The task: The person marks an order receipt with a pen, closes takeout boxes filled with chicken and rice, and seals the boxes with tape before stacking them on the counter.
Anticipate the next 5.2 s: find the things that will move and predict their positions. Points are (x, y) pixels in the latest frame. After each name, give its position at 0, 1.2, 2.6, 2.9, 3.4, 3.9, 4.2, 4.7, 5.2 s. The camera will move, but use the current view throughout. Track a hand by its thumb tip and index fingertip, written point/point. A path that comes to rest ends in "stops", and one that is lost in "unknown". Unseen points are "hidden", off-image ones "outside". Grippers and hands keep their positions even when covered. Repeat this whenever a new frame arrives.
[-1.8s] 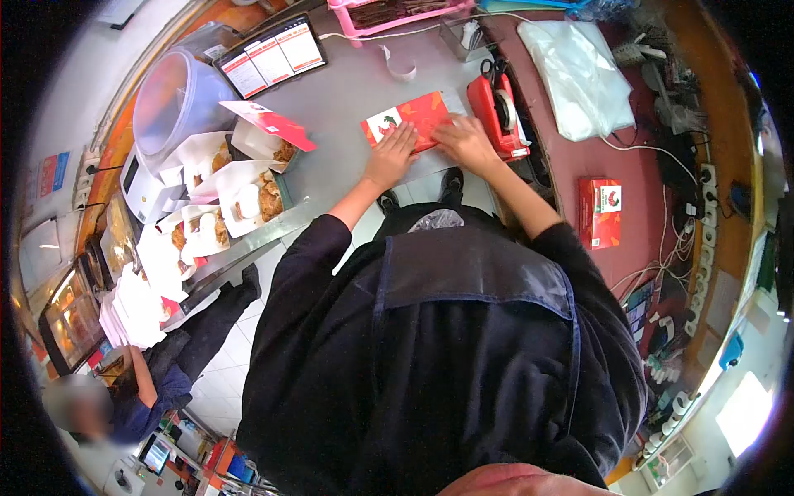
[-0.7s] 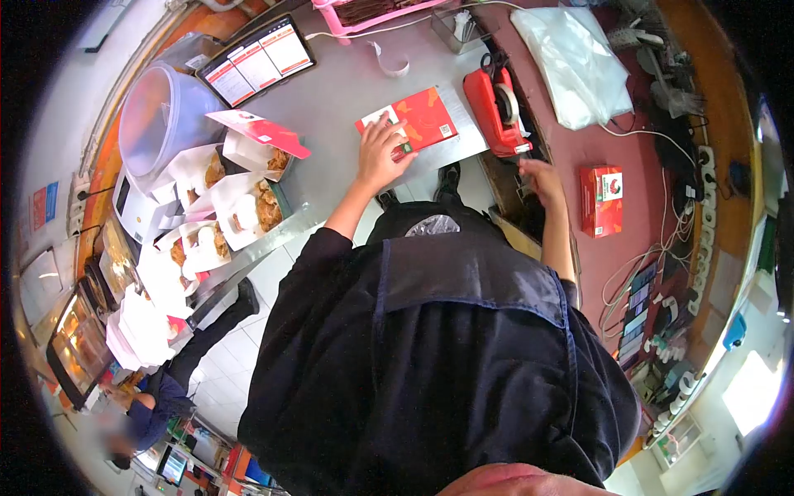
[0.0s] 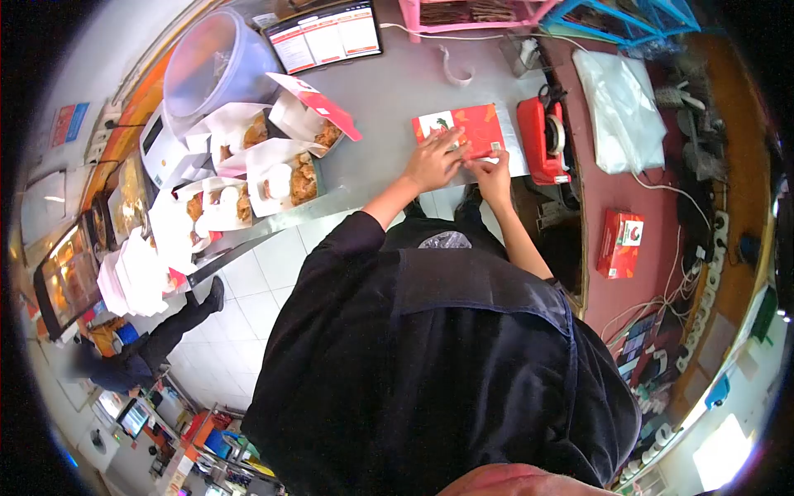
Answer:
red takeout box: (459, 134) (602, 188) (631, 252) stops
red takeout box: (310, 119) (319, 113) (433, 134) (437, 137) (434, 142) (433, 141) (435, 142) (448, 128) (446, 127)
left hand: (458, 163)/(471, 143) (344, 136)/(343, 141) (398, 147)/(386, 129) (398, 155)/(394, 131) (406, 152)/(374, 122) (415, 174)/(413, 118) (427, 177)/(416, 123) (447, 157)/(453, 133) (441, 158)/(446, 139)
right hand: (469, 162)/(489, 156) (585, 226)/(627, 173) (470, 121)/(466, 106) (468, 124)/(465, 106) (466, 131)/(465, 101) (475, 153)/(437, 118) (459, 171)/(437, 127) (557, 161)/(557, 162) (549, 193)/(547, 187)

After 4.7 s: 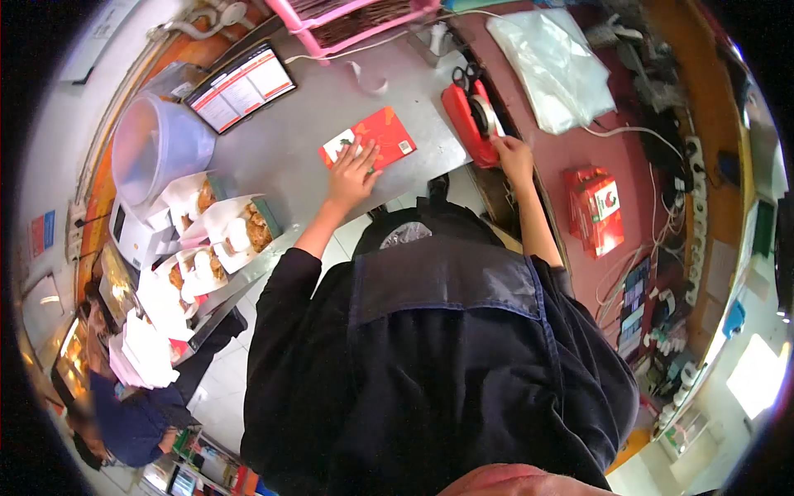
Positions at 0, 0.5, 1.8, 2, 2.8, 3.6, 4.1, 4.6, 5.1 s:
red takeout box: (600, 212) (600, 212) (600, 212) (600, 212) (610, 194) (632, 192) stops
red takeout box: (367, 145) (367, 145) (424, 174) (555, 200) (631, 195) (655, 188) stops
red takeout box: (242, 231) (242, 231) (242, 231) (242, 231) (242, 231) (242, 231) (256, 222) (348, 161) (346, 161)
left hand: (380, 171)/(378, 146) (374, 174)/(373, 154) (382, 193)/(401, 132) (516, 210)/(575, 156) (605, 196)/(608, 183) (264, 251)/(254, 246) (219, 220)/(211, 193) (285, 151)/(282, 141) (298, 155)/(294, 141)
right hand: (493, 140)/(494, 140) (492, 176)/(489, 170) (439, 194)/(432, 143) (546, 237)/(577, 174) (640, 222)/(636, 227) (328, 170)/(308, 139) (283, 181)/(280, 169) (380, 129)/(370, 116) (372, 138)/(372, 120)

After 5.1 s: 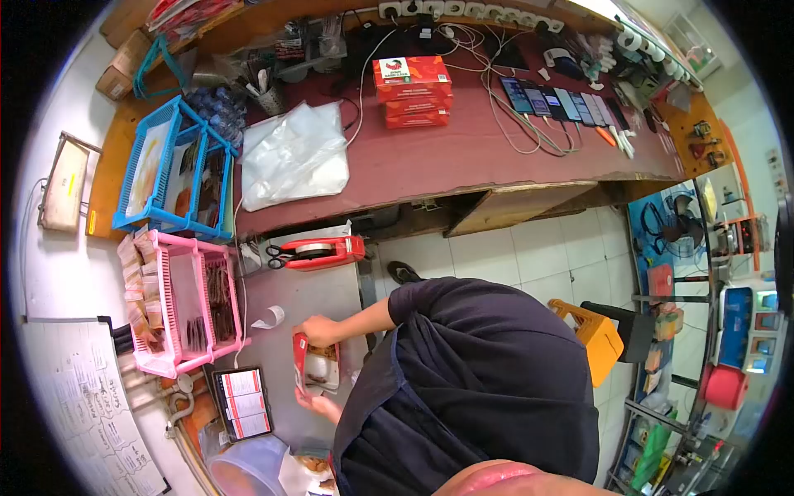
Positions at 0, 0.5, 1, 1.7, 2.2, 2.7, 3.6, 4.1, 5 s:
red takeout box: (318, 365) (326, 364) (328, 365) (326, 360) (323, 357) (317, 356) (321, 352) (305, 349) (263, 347)
red takeout box: (363, 493) (363, 493) (363, 493) (363, 493) (363, 493) (363, 493) (363, 493) (364, 486) (334, 405)
left hand: (303, 392)/(293, 389) (325, 396)/(311, 388) (345, 386)/(302, 377) (345, 382)/(303, 374) (344, 363)/(324, 361) (335, 363)/(318, 361) (339, 368)/(319, 359) (383, 488)/(393, 494) (322, 434)/(296, 437)
right hand: (305, 342)/(293, 336) (318, 357)/(309, 343) (337, 345)/(307, 350) (353, 362)/(316, 361) (329, 248)/(337, 249) (362, 231)/(368, 229) (337, 347)/(318, 319) (335, 387)/(307, 385) (307, 370)/(298, 374)

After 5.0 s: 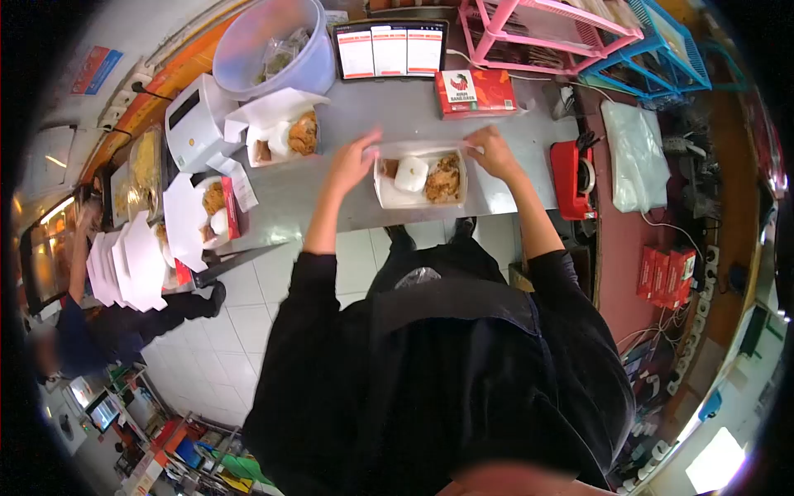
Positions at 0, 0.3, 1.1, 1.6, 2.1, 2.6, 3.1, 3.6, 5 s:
red takeout box: (476, 93) (476, 93) (476, 93) (476, 93) (476, 93) (476, 93) (476, 93) (476, 93) (647, 266)
red takeout box: (422, 177) (430, 175) (428, 184) (426, 181) (432, 180) (459, 171) (458, 167) (455, 169) (597, 185)
left hand: (380, 159)/(374, 123) (390, 183)/(390, 159) (392, 190)/(380, 166) (401, 211)/(408, 155) (421, 214)/(418, 163) (458, 197)/(460, 166) (457, 197)/(460, 171) (455, 197)/(467, 178) (595, 218)/(626, 166)
right hand: (470, 150)/(463, 137) (474, 183)/(466, 165) (463, 171)/(476, 156) (463, 203)/(431, 162) (436, 214)/(428, 178) (591, 196)/(586, 204) (558, 226)/(561, 219) (463, 200)/(499, 176) (631, 276)/(660, 243)

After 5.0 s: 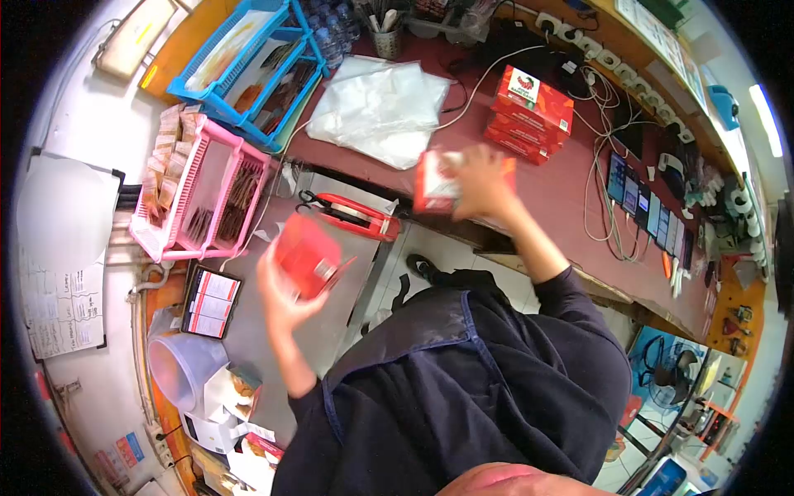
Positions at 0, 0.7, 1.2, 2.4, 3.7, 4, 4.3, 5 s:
red takeout box: (462, 184) (478, 185) stops
red takeout box: (309, 257) (484, 168) stops
red takeout box: (234, 393) (234, 393) (239, 390) (288, 322) (297, 327) (296, 327) (300, 322) (301, 311)
left hand: (326, 288)/(279, 238) (443, 218)/(430, 192) (284, 401)/(283, 401) (291, 346)/(275, 338) (315, 348)/(280, 321) (310, 348)/(278, 321) (318, 340)/(284, 320) (327, 318)/(304, 308)
right hand: (464, 212)/(440, 152) (437, 301)/(434, 289) (247, 381)/(240, 361) (306, 291)/(292, 283) (323, 307)/(283, 316) (323, 306)/(285, 315) (329, 325)/(295, 319) (365, 265)/(356, 263)

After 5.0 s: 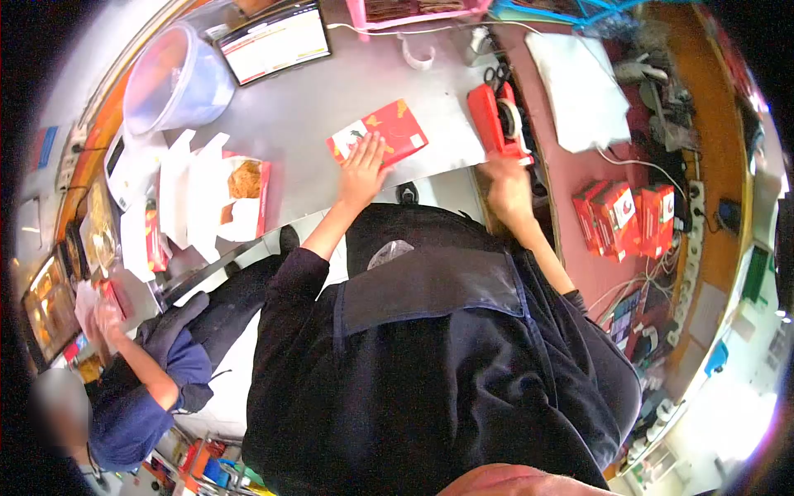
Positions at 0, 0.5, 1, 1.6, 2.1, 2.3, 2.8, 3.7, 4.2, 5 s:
red takeout box: (377, 138) (378, 137) (376, 138) (373, 138) (374, 138) (364, 140) (441, 150) (628, 223) stops
red takeout box: (241, 198) (241, 198) (241, 198) (241, 198) (241, 198) (241, 198) (243, 195) (374, 134) (372, 140) (374, 153)
left hand: (390, 168)/(383, 138) (388, 168)/(382, 150) (385, 170)/(380, 153) (379, 168)/(381, 145) (376, 169)/(374, 149) (346, 195)/(325, 178) (257, 227)/(249, 228) (322, 127)/(328, 114) (332, 143)/(327, 131) (340, 165)/(323, 153)
right hand: (494, 172)/(487, 161) (538, 167)/(534, 171) (425, 173)/(420, 164) (395, 164)/(431, 126) (403, 160)/(445, 120) (414, 144)/(404, 112) (448, 183)/(425, 120) (418, 102)/(411, 95) (414, 120)/(402, 103) (409, 134)/(412, 115)

